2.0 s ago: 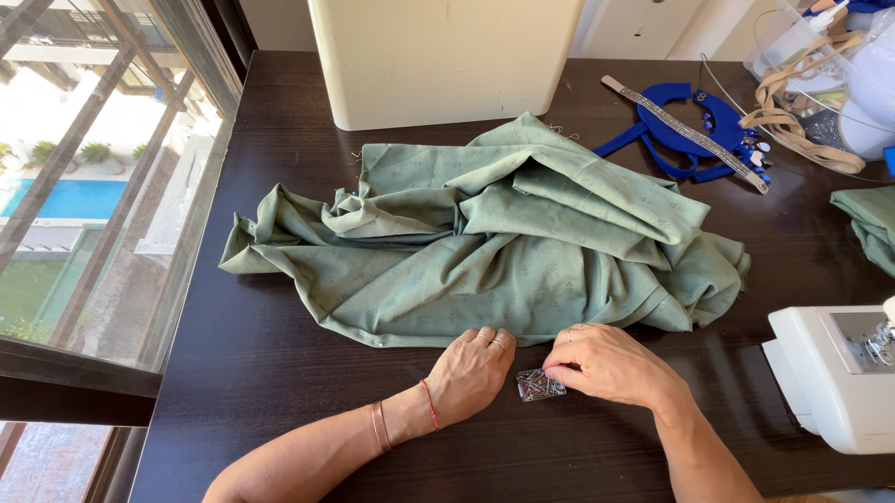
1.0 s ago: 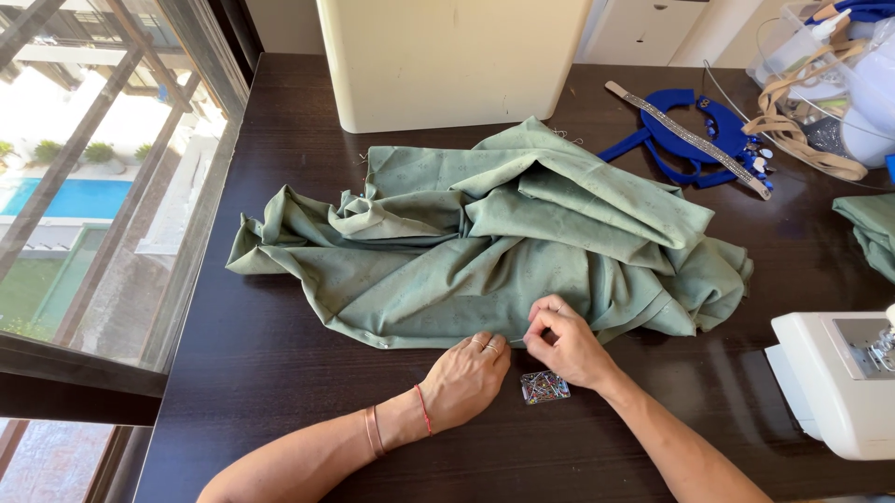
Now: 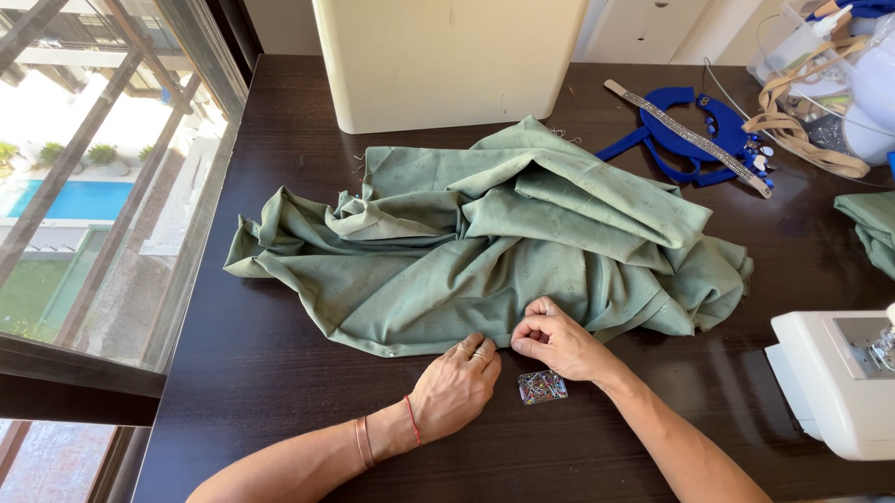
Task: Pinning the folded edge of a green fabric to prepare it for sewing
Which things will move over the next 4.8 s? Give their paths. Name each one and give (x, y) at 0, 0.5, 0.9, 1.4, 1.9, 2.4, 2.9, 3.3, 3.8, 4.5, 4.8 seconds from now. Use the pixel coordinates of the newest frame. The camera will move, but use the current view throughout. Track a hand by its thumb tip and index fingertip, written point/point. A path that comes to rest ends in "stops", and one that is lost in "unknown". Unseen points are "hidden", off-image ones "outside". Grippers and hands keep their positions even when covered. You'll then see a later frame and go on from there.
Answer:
large green fabric: (494, 247) (491, 245) (486, 241) (485, 238) (475, 241) (471, 241) (447, 246) (445, 243) (471, 210) (482, 225) (495, 189)
left hand: (493, 375)/(494, 358) (477, 357)/(493, 333) (418, 326)/(438, 306) (466, 292)/(468, 286) (575, 316)/(570, 249) (536, 224)/(546, 213) (398, 173)/(415, 175) (406, 175)/(423, 186) (461, 306)/(447, 308) (513, 393)/(492, 323) (419, 267)/(427, 252)
right hand: (514, 345)/(517, 348) (527, 350)/(530, 323) (587, 311)/(587, 288) (646, 258)/(640, 243) (607, 258)/(596, 251) (556, 274)/(589, 257) (592, 262)/(604, 246) (488, 269)/(520, 255) (619, 168)/(617, 163) (577, 195)/(560, 161) (644, 161)/(630, 154)

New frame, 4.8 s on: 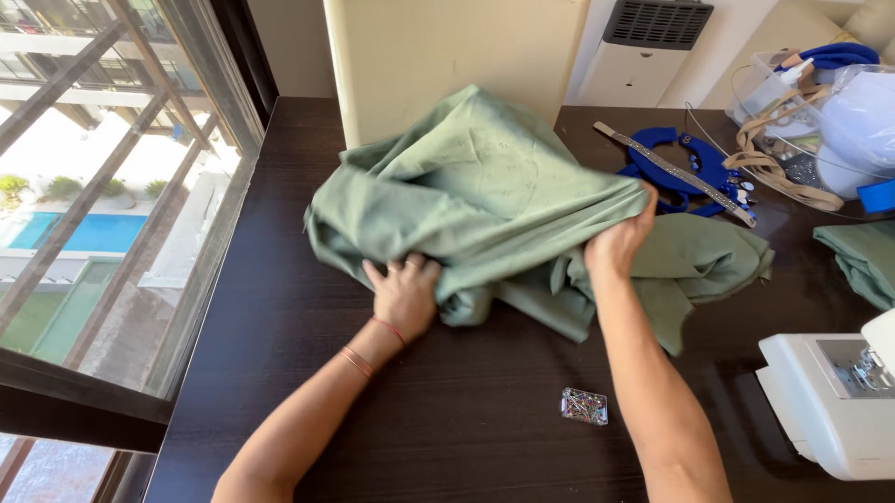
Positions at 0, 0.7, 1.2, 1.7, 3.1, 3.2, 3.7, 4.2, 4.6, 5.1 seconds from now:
large green fabric: (496, 217) (490, 241) (495, 244) (490, 247) (487, 243) stops
left hand: (424, 289)/(431, 275) (284, 244)/(291, 244) (405, 328)/(407, 301) (434, 353)/(432, 332) (408, 368)/(400, 366) (399, 362)/(396, 367) (359, 338)/(356, 325) (368, 351)/(357, 349) (355, 354)/(347, 351) (349, 352)/(340, 357)
right hand: (631, 193)/(618, 187) (580, 294)/(583, 278) (512, 321)/(517, 317) (539, 374)/(534, 343) (526, 357)/(522, 343) (543, 346)/(540, 341) (523, 333)/(525, 334) (521, 334)/(534, 339) (519, 338)/(522, 338) (521, 338)/(519, 338)

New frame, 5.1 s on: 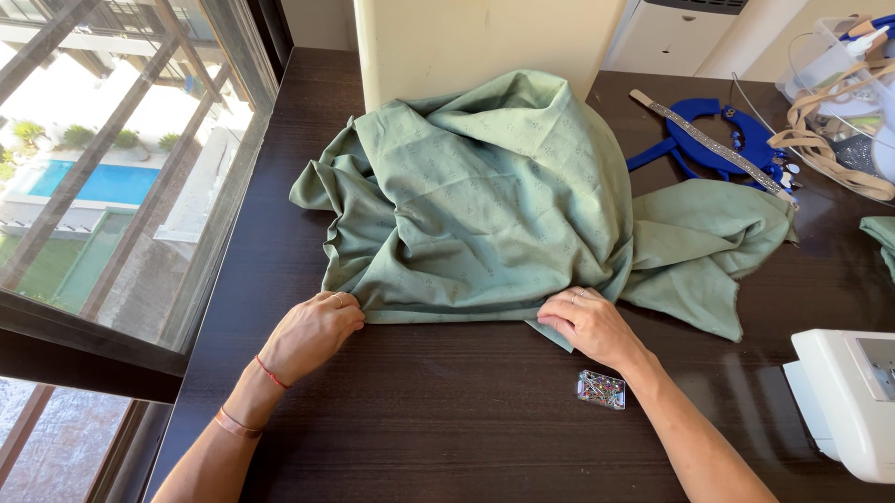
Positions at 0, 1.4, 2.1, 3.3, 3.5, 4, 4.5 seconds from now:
left hand: (362, 322)/(353, 327) (361, 322)/(352, 331) (377, 321)/(357, 313) (350, 315)/(343, 310) (352, 298)/(356, 305) (531, 340)/(533, 334) (526, 340)/(529, 329)
right hand: (541, 317)/(539, 317) (535, 320)/(540, 319) (551, 324)/(555, 323) (549, 320)/(557, 322) (548, 320)/(558, 319) (548, 320)/(561, 317) (605, 387)/(604, 387)

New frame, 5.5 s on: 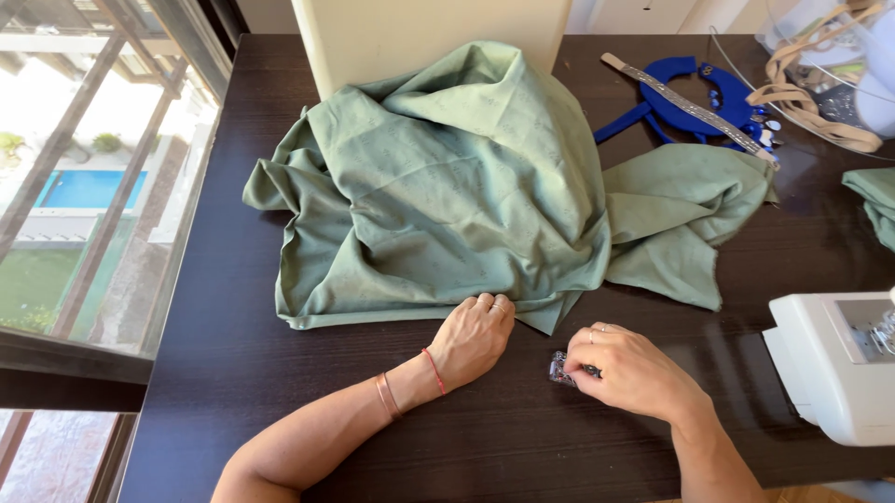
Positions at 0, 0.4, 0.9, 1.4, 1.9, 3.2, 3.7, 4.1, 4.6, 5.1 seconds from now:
sewing pin: hidden hidden (552, 324) (513, 293) (514, 294) (510, 295) (508, 300) hidden hidden hidden
left hand: (498, 324)/(505, 306) (501, 325)/(504, 312) (499, 325)/(505, 310) (500, 325)/(504, 314) (499, 307)/(493, 317) (502, 308)/(499, 306) (504, 308)/(494, 311) (500, 304)/(497, 304) (499, 306)/(495, 306) (492, 350)/(498, 333)
right hand: (571, 374)/(577, 379) (580, 369)/(589, 373) (572, 340)/(557, 315) (519, 296)/(521, 284) (514, 297)/(526, 279) (514, 295)/(525, 276) (508, 301)/(522, 284) (508, 305)/(521, 290) (505, 304)/(523, 286) (558, 359)/(558, 330)

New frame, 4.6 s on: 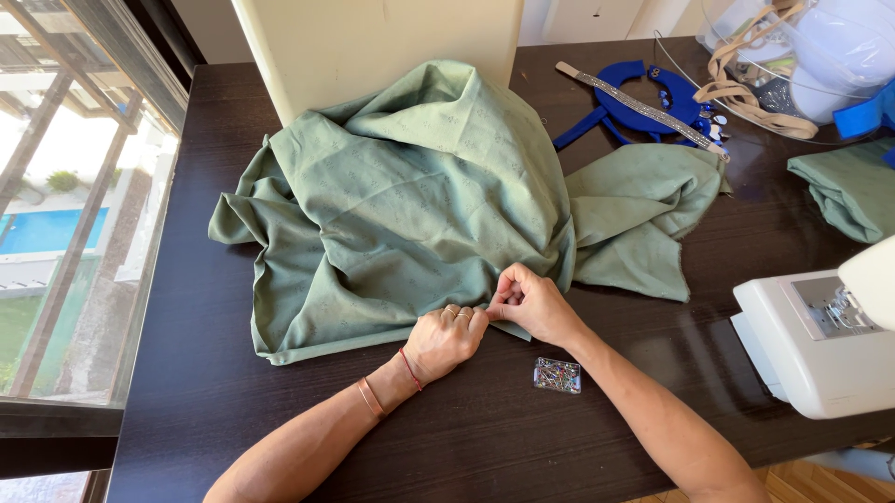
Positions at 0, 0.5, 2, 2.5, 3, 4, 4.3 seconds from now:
large green fabric: (442, 214) (450, 215) (450, 215) (450, 215) (450, 215) (460, 212) (463, 213)
small clear box of pins: (557, 376) (557, 376) (559, 348) (560, 348) (575, 368) (619, 343) (619, 343)
left hand: (477, 318)/(473, 318) (473, 363)/(478, 345) unknown
right hand: (483, 315)/(499, 294) (538, 365)/(536, 336) (539, 372)/(548, 329) (542, 370)/(547, 327) (556, 388)/(559, 352) (565, 255)/(580, 216) (537, 230)/(554, 192)

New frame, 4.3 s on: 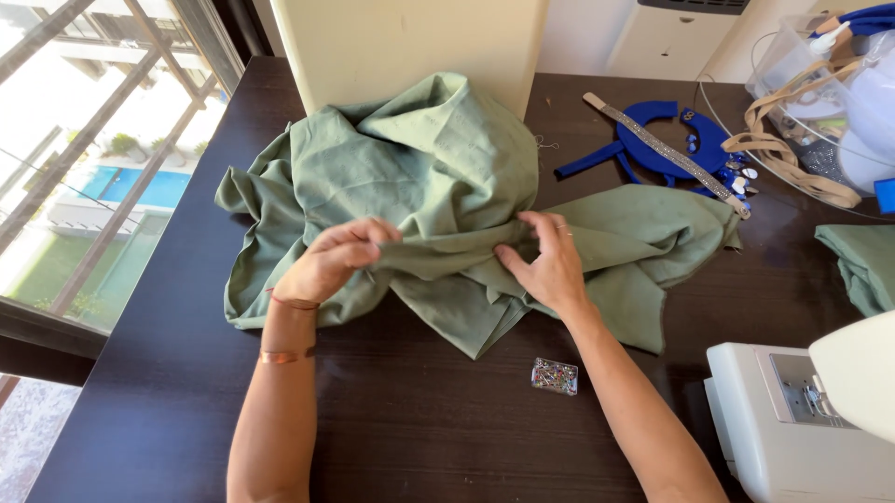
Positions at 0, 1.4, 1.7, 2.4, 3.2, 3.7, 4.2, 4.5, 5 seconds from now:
left hand: (373, 252)/(381, 250) (433, 230)/(433, 232) (387, 221)/(386, 215) (353, 278)/(357, 282) (379, 339)/(368, 333) (384, 350)/(374, 344) (372, 348)/(365, 347) (368, 362)/(364, 357) (365, 368)/(361, 360)
right hand: (498, 250)/(523, 215) (527, 137)/(528, 151) (564, 279)/(601, 264) (579, 262)/(580, 249) (568, 317)/(563, 319) (541, 330)/(540, 331) (539, 335)/(538, 334) (537, 339)/(533, 342) (519, 333)/(520, 339)

